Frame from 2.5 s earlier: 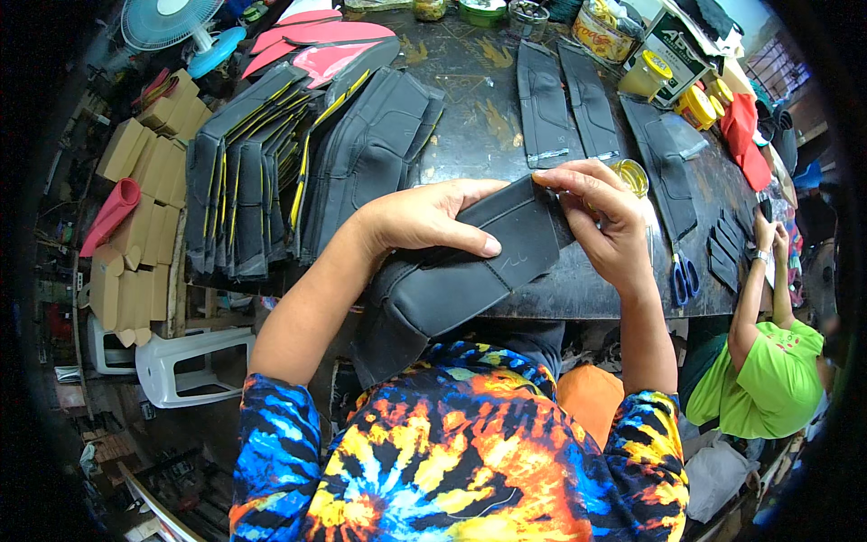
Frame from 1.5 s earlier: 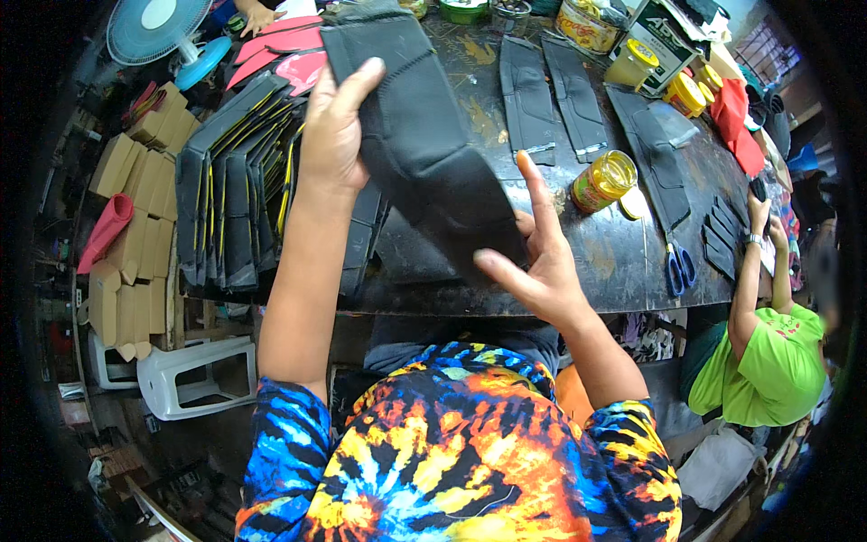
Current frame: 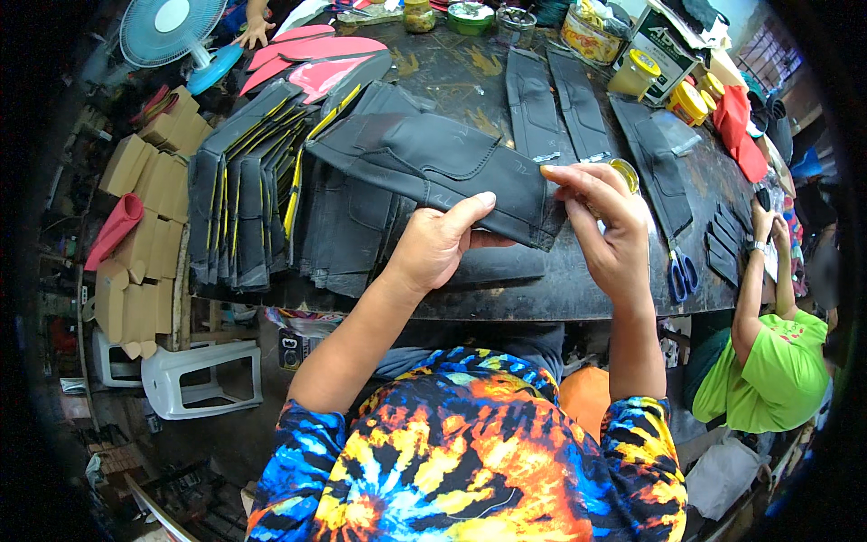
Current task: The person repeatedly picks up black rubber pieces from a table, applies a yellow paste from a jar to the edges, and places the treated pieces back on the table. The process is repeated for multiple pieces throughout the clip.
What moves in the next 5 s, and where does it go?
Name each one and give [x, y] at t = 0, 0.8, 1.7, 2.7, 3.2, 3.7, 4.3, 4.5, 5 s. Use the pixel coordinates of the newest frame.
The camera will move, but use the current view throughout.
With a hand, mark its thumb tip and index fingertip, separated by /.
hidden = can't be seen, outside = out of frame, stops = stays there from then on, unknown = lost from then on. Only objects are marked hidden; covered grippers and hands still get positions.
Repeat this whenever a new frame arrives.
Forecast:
black rubber piece: [436, 168] [442, 164] [484, 64] [480, 94] stops
black rubber piece: [363, 210] [363, 210] [363, 210] [391, 156] [446, 264] [446, 285] [442, 288] [443, 286] [415, 184]
left hand: [486, 197]/[505, 185] [482, 184]/[507, 179] [479, 93]/[463, 66] [404, 117]/[390, 95] [485, 240]/[506, 208] [494, 262]/[522, 228] [488, 266]/[522, 224] [483, 266]/[520, 225] [408, 95]/[416, 60]
right hand: [574, 205]/[553, 174] [567, 262]/[542, 247] [628, 213]/[650, 184] [631, 213]/[653, 186] [634, 193]/[653, 174] [566, 230]/[545, 187] [546, 227]/[519, 203] [554, 249]/[524, 235] [503, 294]/[545, 182]

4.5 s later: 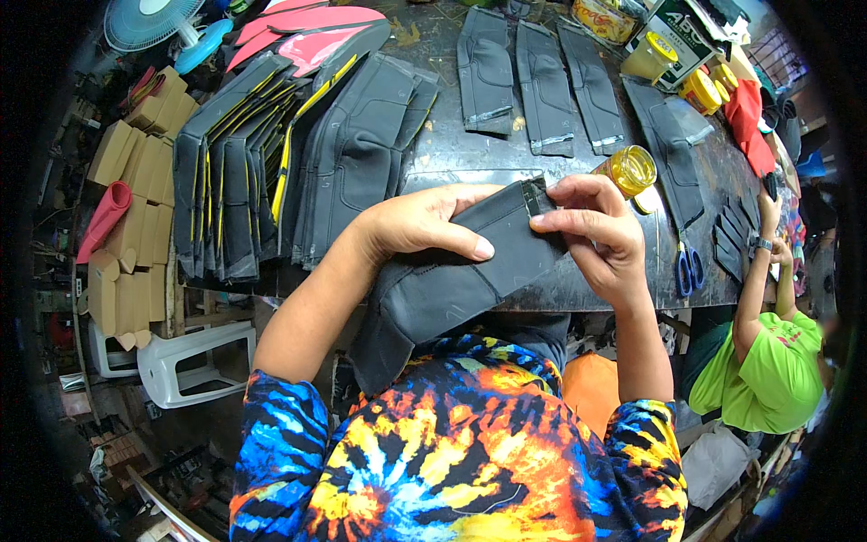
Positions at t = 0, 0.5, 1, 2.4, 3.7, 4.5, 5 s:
black rubber piece: [447, 276] [425, 168] [459, 153] [482, 152] [473, 34] [438, 59] [438, 59]
left hand: [491, 256]/[530, 210] [411, 64]/[420, 27] [535, 219]/[549, 202] [529, 208]/[544, 203] [469, 34]/[467, 30] [430, 76]/[407, 26] [482, 210]/[486, 174]
right hand: [566, 238]/[536, 223] [512, 287]/[560, 166] [612, 184]/[641, 121] [615, 264]/[606, 240] [554, 282]/[578, 229] [573, 274]/[600, 222] [646, 202]/[681, 169]

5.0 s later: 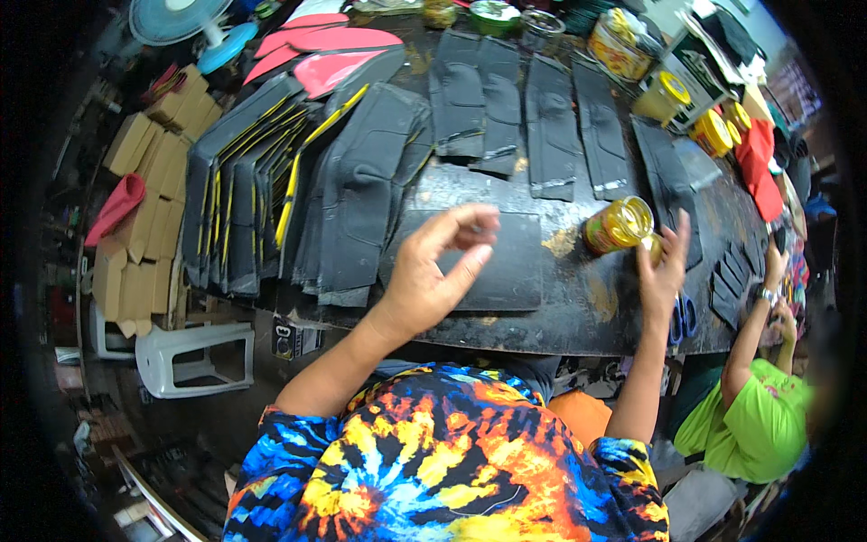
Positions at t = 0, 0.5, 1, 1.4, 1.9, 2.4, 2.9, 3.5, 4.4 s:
gold jar lid: [653, 248] [498, 321] [480, 340] [507, 329] [506, 340] [540, 395] [608, 312] [609, 307] [605, 298]
left hand: [484, 254]/[492, 220] [505, 311]/[530, 273] [507, 348]/[518, 300] [522, 327]/[530, 287] [523, 344]/[524, 275] [532, 374]/[540, 285] [442, 289]/[445, 258] [439, 294]/[436, 251] [434, 312]/[431, 267]
right hand: [647, 246]/[685, 216] [503, 343]/[567, 251] [501, 353]/[516, 283] [521, 340]/[528, 306] [507, 364]/[571, 286] [527, 372]/[569, 305] [592, 290]/[640, 262] [596, 294]/[631, 262] [579, 316]/[607, 281]

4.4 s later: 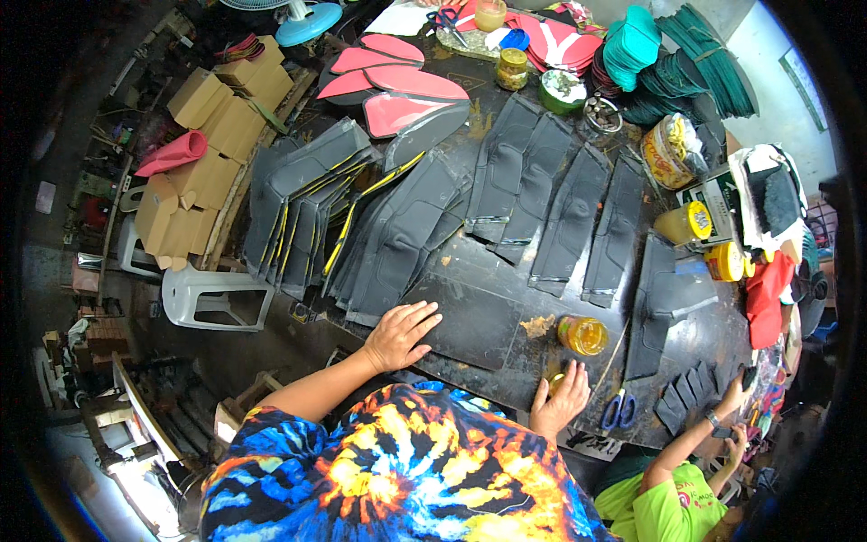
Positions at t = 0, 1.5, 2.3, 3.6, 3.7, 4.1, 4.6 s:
black rubber piece: [404, 237] [404, 237] [442, 288] [496, 333] [498, 331] [500, 227] [524, 228]
gold jar lid: [557, 385] [560, 398] [595, 417] stops
left hand: [431, 348]/[439, 315] [439, 279]/[437, 261] [478, 267]/[486, 242] [539, 319]/[576, 286] [540, 316]/[577, 284] [526, 148]/[532, 110] [534, 314]/[544, 278]
right hand: [544, 382]/[576, 363] [552, 370]/[602, 338] [565, 347]/[586, 326] [602, 337]/[598, 307] [602, 352]/[594, 326] [555, 372]/[631, 280] [604, 318]/[649, 264]

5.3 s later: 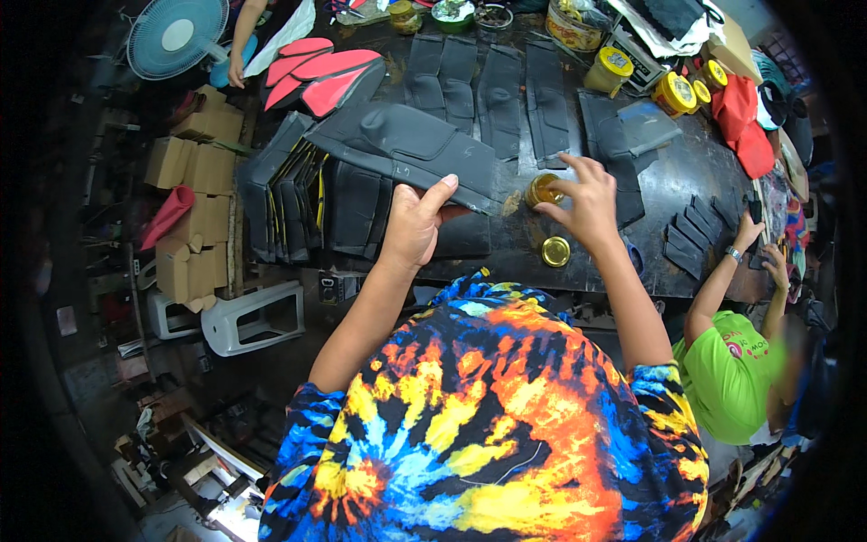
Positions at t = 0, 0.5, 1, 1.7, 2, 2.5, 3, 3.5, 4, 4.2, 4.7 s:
black rubber piece: [406, 149] [449, 147] [465, 158] [465, 149] [561, 137] [648, 169] [647, 191] stops
black rubber piece: [358, 206] [358, 206] [358, 206] [358, 206] [358, 206] [371, 170] [399, 176] [438, 225] [443, 280] [438, 287] [434, 302]
left hand: [453, 179]/[454, 161] [487, 175]/[495, 156] [500, 172]/[513, 151] [509, 180]/[517, 166] [538, 225]/[543, 194] [383, 161]/[356, 139] [406, 157]/[399, 142] [463, 180]/[466, 149] [496, 227]/[516, 203] [498, 235]/[521, 207] [486, 228]/[513, 194]
right hand: [548, 209]/[553, 183] [580, 216]/[568, 194] [562, 185]/[555, 149] [576, 213]/[579, 170] [583, 184]/[615, 129] [656, 179]/[686, 162] [567, 234]/[583, 208] [577, 225]/[589, 198] [565, 218]/[542, 194] [552, 196]/[520, 170] [570, 240]/[535, 232]

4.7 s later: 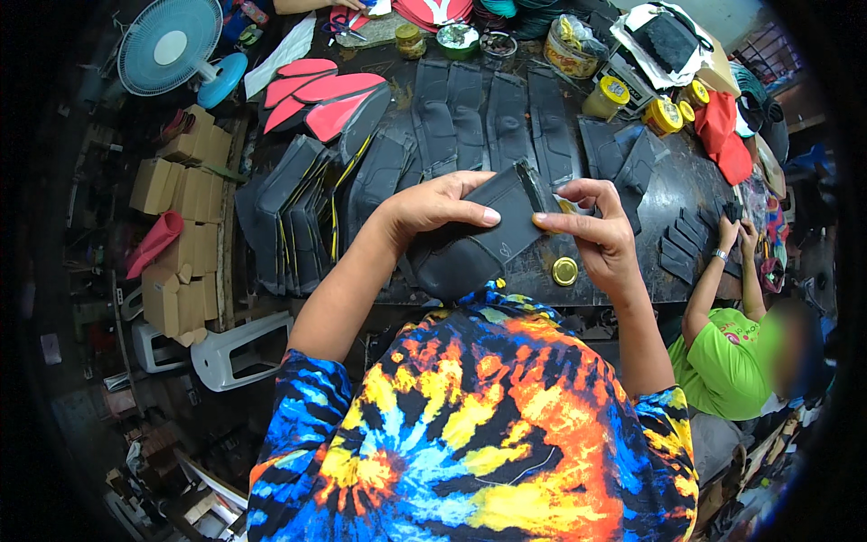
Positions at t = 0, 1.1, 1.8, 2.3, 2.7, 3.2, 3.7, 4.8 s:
black rubber piece: [474, 241] [450, 157] [461, 154] [516, 153] [561, 135] [531, 134] [538, 129] [538, 129]
black rubber piece: [378, 179] [378, 179] [378, 179] [378, 179] [378, 179] [375, 198] [401, 208] [490, 243]
left hand: [498, 216]/[518, 191] [468, 165]/[459, 121] [459, 154]/[456, 118] [528, 229]/[524, 195] [421, 192]/[418, 172] [382, 206]/[350, 183] [402, 185]/[395, 170] [510, 232]/[525, 184]
right hand: [572, 231]/[543, 218] [565, 190]/[545, 161] [562, 220]/[537, 198] [549, 200]/[565, 132] [577, 149]/[573, 91] [570, 140]/[563, 103] [559, 258]/[571, 227] [572, 191]/[547, 171]

